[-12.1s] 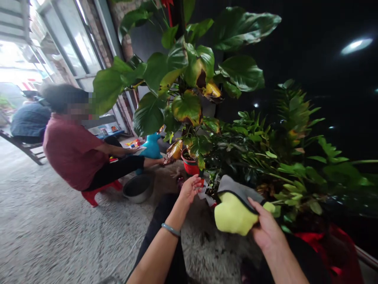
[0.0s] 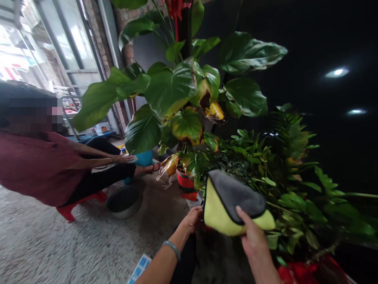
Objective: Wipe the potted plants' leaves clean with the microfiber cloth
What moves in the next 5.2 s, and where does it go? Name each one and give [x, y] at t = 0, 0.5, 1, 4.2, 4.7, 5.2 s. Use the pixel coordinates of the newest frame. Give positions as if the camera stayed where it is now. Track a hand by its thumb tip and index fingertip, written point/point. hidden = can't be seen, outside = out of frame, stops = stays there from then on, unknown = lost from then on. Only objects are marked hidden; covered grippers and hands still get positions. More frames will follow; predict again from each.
yellow and gray microfiber cloth: [235, 204] [269, 202] [303, 206] [224, 241] [215, 229] [239, 224]
right hand: [237, 208]/[242, 203] [258, 202]/[272, 200] [273, 208]/[278, 205] [230, 231]/[237, 230] [214, 222]/[218, 217] [243, 210]/[248, 207]

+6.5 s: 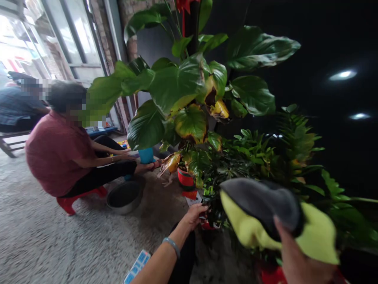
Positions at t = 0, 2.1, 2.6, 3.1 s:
yellow and gray microfiber cloth: [275, 217] [221, 234] [222, 225] [259, 202]
left hand: [211, 208]/[208, 210] [210, 206]/[207, 209] [210, 207]/[207, 208] [206, 202]/[203, 204]
right hand: [277, 215]/[286, 225] [231, 230]/[235, 225] [225, 223]/[229, 220] [252, 210]/[256, 207]

